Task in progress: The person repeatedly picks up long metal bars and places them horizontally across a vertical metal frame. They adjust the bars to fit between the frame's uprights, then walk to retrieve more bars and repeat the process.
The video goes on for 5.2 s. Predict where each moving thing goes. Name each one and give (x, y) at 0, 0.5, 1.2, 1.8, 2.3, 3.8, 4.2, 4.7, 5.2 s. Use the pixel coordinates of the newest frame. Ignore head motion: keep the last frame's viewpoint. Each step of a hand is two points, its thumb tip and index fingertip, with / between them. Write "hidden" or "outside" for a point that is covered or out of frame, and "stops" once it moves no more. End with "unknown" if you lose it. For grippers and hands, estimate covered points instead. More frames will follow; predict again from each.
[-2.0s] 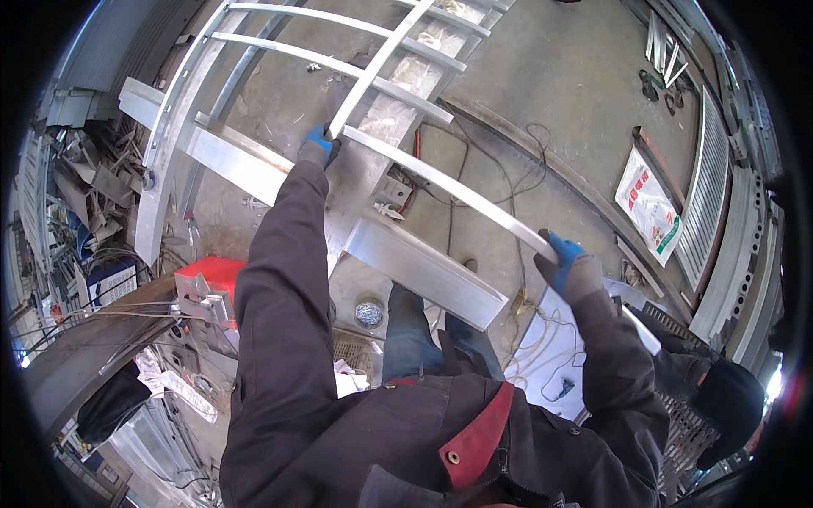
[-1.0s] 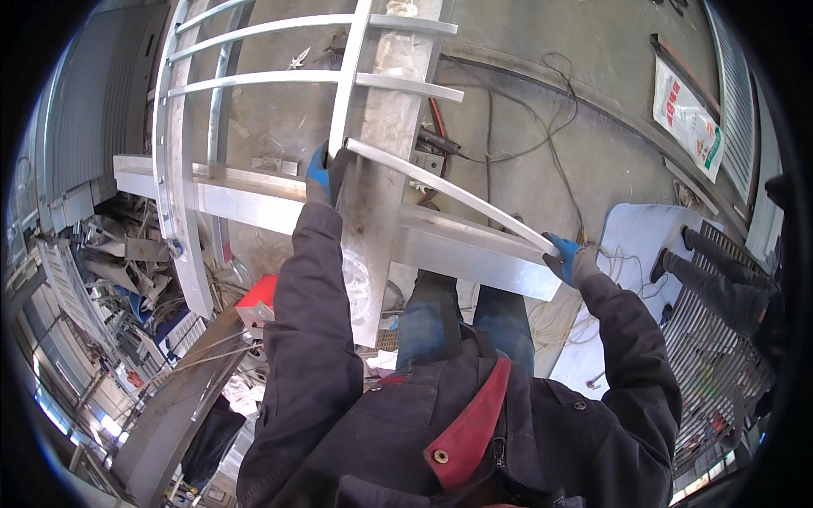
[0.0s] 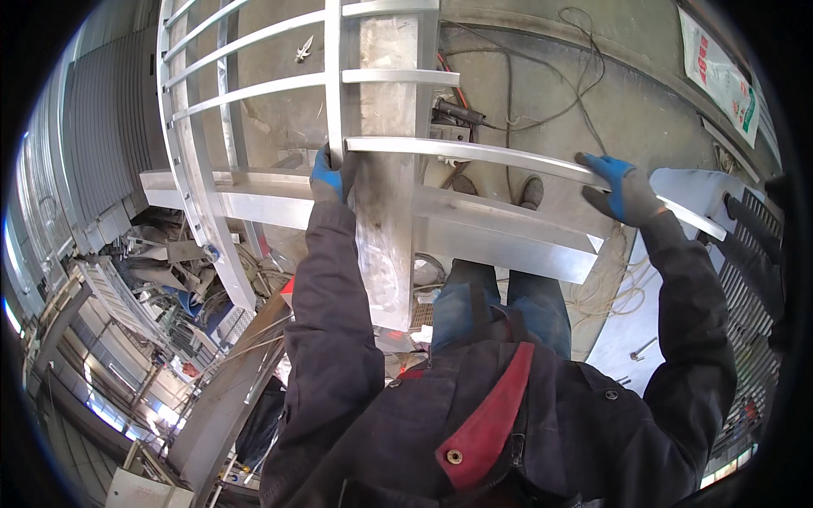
long silver metal bar: (540, 163) (522, 168) (515, 170) (509, 168) (500, 165) (523, 178) (506, 177) (508, 169) (514, 165)
right hand: (589, 192)/(582, 157) (542, 186)/(536, 159) (538, 184)/(529, 169) (523, 183)/(529, 171) (518, 179)/(518, 161) (542, 199)/(540, 171) (536, 197)/(535, 173) (519, 184)/(522, 168) (529, 175)/(528, 165)

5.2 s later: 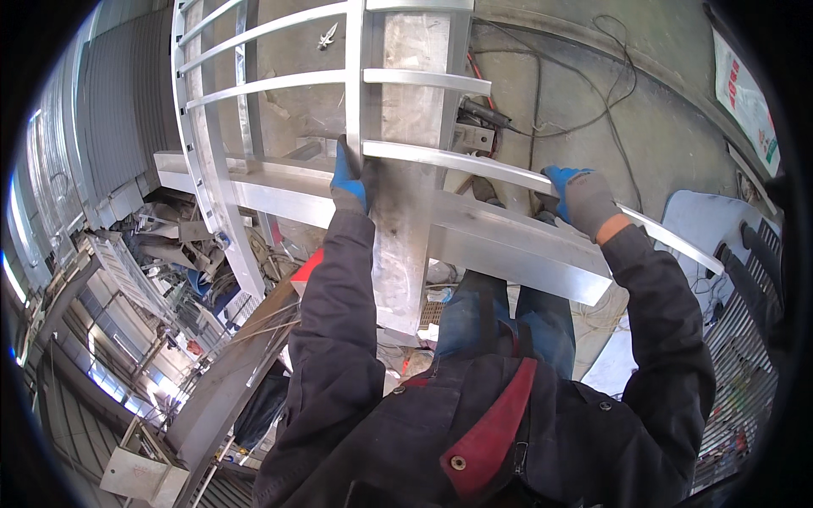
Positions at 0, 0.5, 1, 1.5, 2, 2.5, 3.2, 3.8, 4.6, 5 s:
long silver metal bar: (540, 183) (526, 185) (486, 174) (458, 164) (439, 163) (412, 157) (371, 155) (324, 149) (311, 151) (309, 149)
left hand: (374, 161)/(345, 139) (369, 162)/(338, 138) (378, 159)/(343, 133) (371, 166)/(343, 137) (370, 165)/(339, 137) (367, 165)/(341, 134) (366, 163)/(336, 136) (354, 142)/(357, 145) (369, 160)/(343, 137) (371, 159)/(334, 134)
right hand: (555, 195)/(554, 184) (547, 200)/(541, 181) (611, 230)/(616, 194) (583, 196)/(582, 182) (508, 192)/(515, 174) (591, 208)/(594, 194) (521, 189)/(523, 173) (493, 177)/(497, 162) (490, 181)/(494, 159) (442, 169)/(456, 153)

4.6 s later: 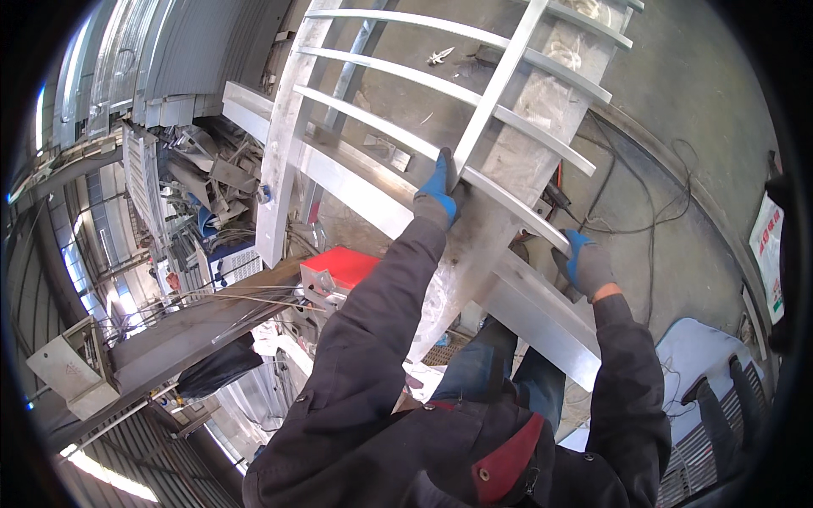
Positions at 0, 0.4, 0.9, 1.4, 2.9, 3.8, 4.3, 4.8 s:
long silver metal bar: (432, 152) (424, 148) (412, 142) stops
left hand: (460, 186)/(444, 154) (461, 186)/(438, 147) (421, 250)/(425, 240) (595, 388)/(604, 368) unknown
right hand: (556, 251)/(565, 234) (522, 223)/(536, 215) (619, 386)/(620, 394) (651, 395)/(652, 390) (772, 338)/(765, 342) unknown

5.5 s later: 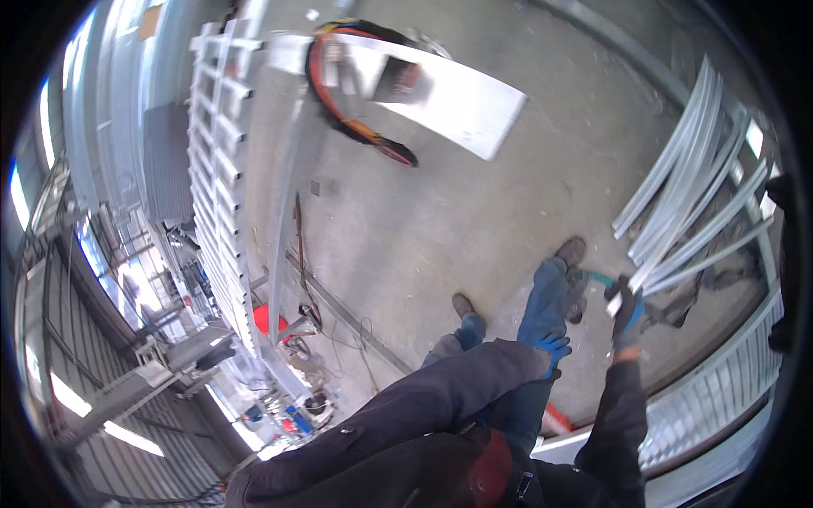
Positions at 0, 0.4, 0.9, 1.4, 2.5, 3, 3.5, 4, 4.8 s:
long silver metal bar: (676, 216) (406, 186) (316, 420) (316, 439) (286, 412) (271, 393) (268, 390) (272, 413) (262, 401)
left hand: (555, 370)/(569, 349) (387, 325)/(407, 291) (290, 442)/(286, 424) (299, 447)/(305, 435) (298, 442)/(298, 434) (295, 436)/(295, 434) (293, 427)/(293, 424) (275, 416)/(276, 413) (265, 405)/(266, 400)
right hand: (624, 286)/(620, 284) (486, 418)/(494, 407) (403, 393)/(405, 379) (314, 422)/(314, 411) (285, 413)/(285, 406) (280, 403)/(282, 400) (279, 404)/(279, 400) (284, 425)/(283, 418) (315, 438)/(323, 435)

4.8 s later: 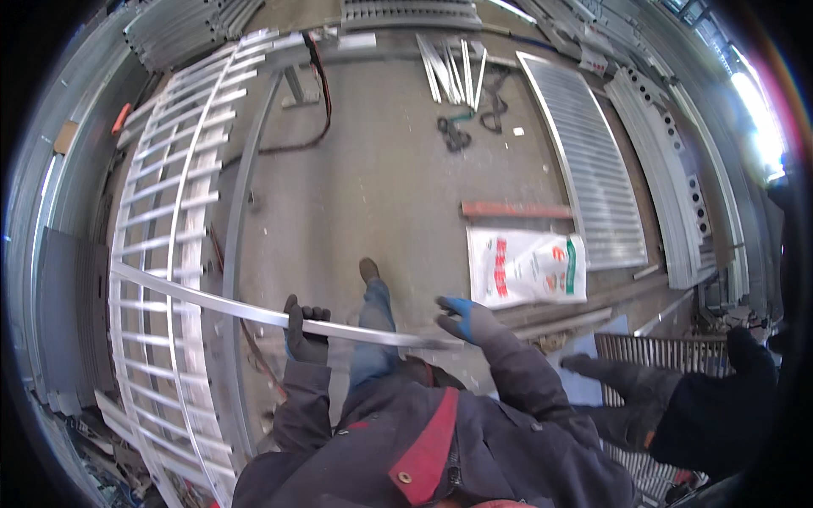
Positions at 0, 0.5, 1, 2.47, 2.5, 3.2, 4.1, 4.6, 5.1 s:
long silver metal bar: (282, 320) (323, 55) (368, 92) (407, 85) (408, 84) (331, 51) (566, 317) (549, 471) outside
long silver metal bar: hidden hidden hidden (447, 80) (446, 77) (335, 1) (236, 221) (204, 370) (187, 395)
left hand: (294, 310)/(292, 299) (335, 88)/(331, 89) (362, 101)/(356, 106) (398, 84)/(392, 84) (398, 83)/(394, 85) (389, 48)/(390, 55) (501, 272)/(500, 276) (492, 465)/(486, 457) outside
right hand: (441, 321)/(443, 301) (479, 273)/(477, 277) (478, 131)/(476, 136) (447, 94)/(449, 96) (447, 90)/(450, 92) (416, 19)/(413, 23) (331, 164)/(334, 166) (264, 337)/(270, 329) (246, 397)/(253, 390)

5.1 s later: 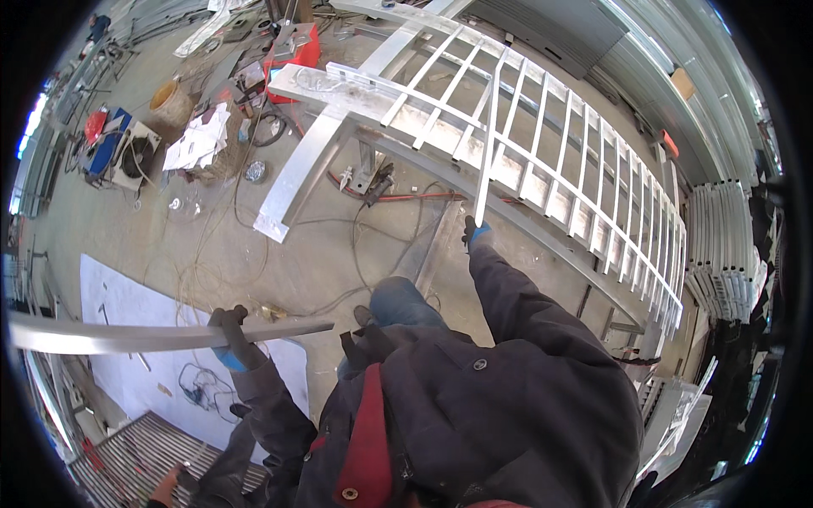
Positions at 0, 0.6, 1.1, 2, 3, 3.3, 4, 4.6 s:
long silver metal bar: (188, 338) (141, 215) (147, 119) (280, 84) (321, 137) (317, 132) (321, 163) (324, 163)
long silver metal bar: (489, 142) (470, 118) (458, 114) stops
left hand: (228, 315)/(237, 323) (179, 210)/(180, 213) (174, 125)/(175, 119) (241, 127)/(259, 120) (365, 99)/(383, 96) (366, 97)/(381, 98) (362, 92)/(380, 90) (362, 90)/(383, 85)
right hand: (468, 215)/(467, 224) (460, 193)/(467, 198) (395, 142)/(423, 142) (242, 127)/(260, 128) (279, 148)/(292, 161) (278, 146)/(292, 157) (308, 168)/(319, 176) (315, 165)/(320, 177)

